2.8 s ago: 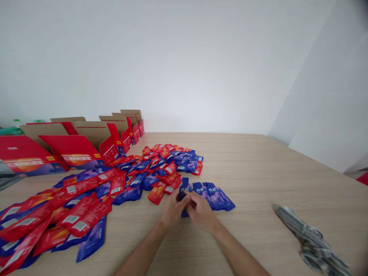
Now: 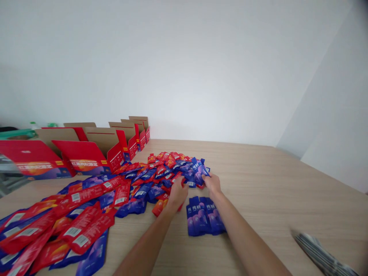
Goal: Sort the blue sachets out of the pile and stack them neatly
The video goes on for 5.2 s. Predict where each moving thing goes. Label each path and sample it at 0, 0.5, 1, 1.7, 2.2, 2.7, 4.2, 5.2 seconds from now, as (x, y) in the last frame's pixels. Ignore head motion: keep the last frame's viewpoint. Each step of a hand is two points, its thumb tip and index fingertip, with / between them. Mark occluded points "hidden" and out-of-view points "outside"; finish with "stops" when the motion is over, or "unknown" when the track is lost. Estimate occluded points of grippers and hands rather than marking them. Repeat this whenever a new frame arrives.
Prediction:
blue sachet: (201, 173) (180, 203) (186, 206) (192, 214) (193, 226) (194, 232) (191, 212) (193, 227)
blue sachet: (188, 183) (178, 220) (181, 227) (186, 234) (182, 234) (184, 234) hidden hidden
left hand: (187, 184)/(186, 176) (183, 205)/(178, 189) (187, 211)/(187, 215) (192, 218)/(191, 222) (192, 217)/(188, 221) (191, 214)/(186, 225) (190, 213)/(188, 200) (192, 216)/(190, 221)
right hand: (201, 174)/(200, 176) (186, 212)/(189, 222) (190, 210)/(198, 223) (196, 206)/(199, 220) (198, 205)/(198, 216) (195, 207)/(198, 219) (195, 209)/(193, 203) (195, 207)/(194, 215)

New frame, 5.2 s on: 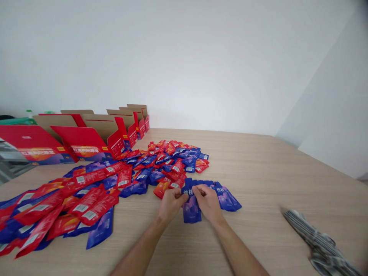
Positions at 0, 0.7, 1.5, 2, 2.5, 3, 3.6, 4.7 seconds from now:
row of blue sachets: (220, 196) (220, 196) (209, 194) (212, 195) (222, 189) (230, 172) (226, 156) (228, 149)
blue sachet: (191, 203) (195, 195) hidden hidden hidden hidden hidden hidden
left hand: (191, 194)/(188, 199) (190, 195)/(189, 184) (205, 210)/(208, 195) (214, 215)/(212, 194) (224, 207)/(223, 188) (235, 186)/(231, 173) (227, 166)/(224, 157) (226, 154)/(225, 149)
right hand: (194, 187)/(193, 194) (199, 195)/(198, 191) (210, 189)/(210, 182) (219, 214)/(216, 194) (230, 203)/(225, 188) (237, 186)/(233, 174) (228, 167)/(227, 158) (229, 158)/(229, 150)

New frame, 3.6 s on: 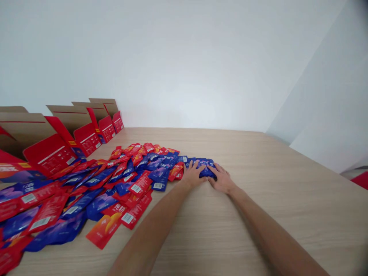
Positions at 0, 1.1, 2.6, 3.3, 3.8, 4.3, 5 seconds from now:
row of blue sachets: (204, 167) (208, 157) (206, 161) stops
blue sachet: (160, 180) (160, 180) (160, 177) (143, 227) (118, 240) (117, 242) (117, 248)
blue sachet: hidden hidden hidden (140, 202) (140, 202) (140, 202) (131, 236)
left hand: (208, 179)/(205, 166) (207, 161)/(207, 155) (126, 228)/(133, 212) unknown
right hand: (209, 178)/(209, 165) (212, 166)/(212, 154) (151, 184)/(162, 176) (136, 236)/(143, 219) (111, 260)/(121, 235) (143, 221)/(142, 214) (155, 247)/(143, 226)

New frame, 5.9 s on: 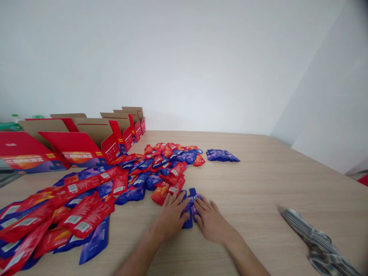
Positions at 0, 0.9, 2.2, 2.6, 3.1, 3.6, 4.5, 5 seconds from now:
blue sachet: (186, 211) (194, 208) (199, 192) (199, 192) (199, 192) (203, 195) stops
blue sachet: (196, 206) (205, 206) (209, 191) (209, 191) (209, 191) (213, 193) stops
blue sachet: hidden (154, 182) (155, 180) (171, 180) (192, 189) (196, 195) stops
bunch of red sachets: (167, 189) (167, 189) (167, 189) (167, 189) (167, 189) (167, 189) (164, 181) (137, 191)
left hand: (187, 213)/(190, 198) (200, 220)/(200, 201) (169, 175)/(170, 169) (175, 181)/(173, 176) (191, 199)/(194, 191) (197, 208)/(200, 200) (171, 193)/(170, 179) (147, 199)/(144, 185)
right hand: (197, 216)/(193, 202) (210, 224)/(201, 207) (195, 197)/(190, 190) (196, 193)/(190, 189) (200, 194)/(196, 190) (208, 209)/(202, 193) (171, 181)/(170, 177) unknown

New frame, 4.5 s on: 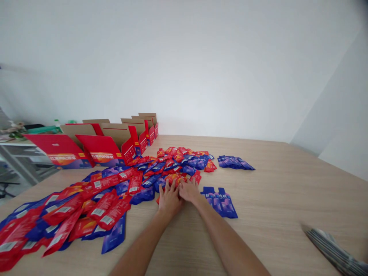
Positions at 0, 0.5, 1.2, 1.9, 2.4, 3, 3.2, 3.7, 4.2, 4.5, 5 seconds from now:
bunch of red sachets: (175, 185) (149, 193) (146, 198) stops
blue sachet: hidden hidden hidden (196, 176) (192, 180) (201, 196) (203, 196) (207, 200) (204, 201) (205, 202) (209, 201)
blue sachet: hidden hidden hidden (189, 180) (185, 191) (184, 197) (184, 197) (185, 200) (191, 200) (195, 201) (197, 199)
left hand: (182, 198)/(181, 184) (159, 201)/(157, 187) (178, 182)/(179, 175) (191, 174)/(188, 172) (194, 185)/(193, 180) (189, 193)/(189, 189) (188, 193)/(190, 189) (186, 204)/(184, 196) (196, 202)/(191, 190) (200, 209)/(202, 196) (215, 218)/(216, 200)

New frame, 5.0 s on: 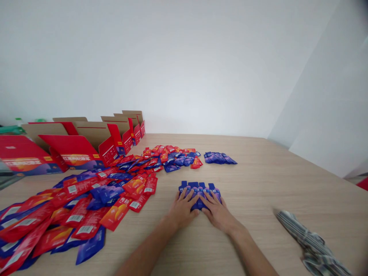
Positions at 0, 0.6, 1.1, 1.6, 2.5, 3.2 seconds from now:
blue sachet: hidden hidden (188, 161) (187, 168) (184, 188) (180, 192)
blue sachet: hidden (172, 167) (169, 164) (169, 165) (171, 193) (172, 197)
left hand: (199, 212)/(200, 195) (196, 199)/(194, 185) (181, 169)/(182, 160) (180, 169)/(183, 164) (172, 194)/(173, 193) (183, 192)/(182, 186)
right hand: (204, 209)/(200, 196) (200, 197)/(197, 186) (190, 164)/(190, 165) unknown

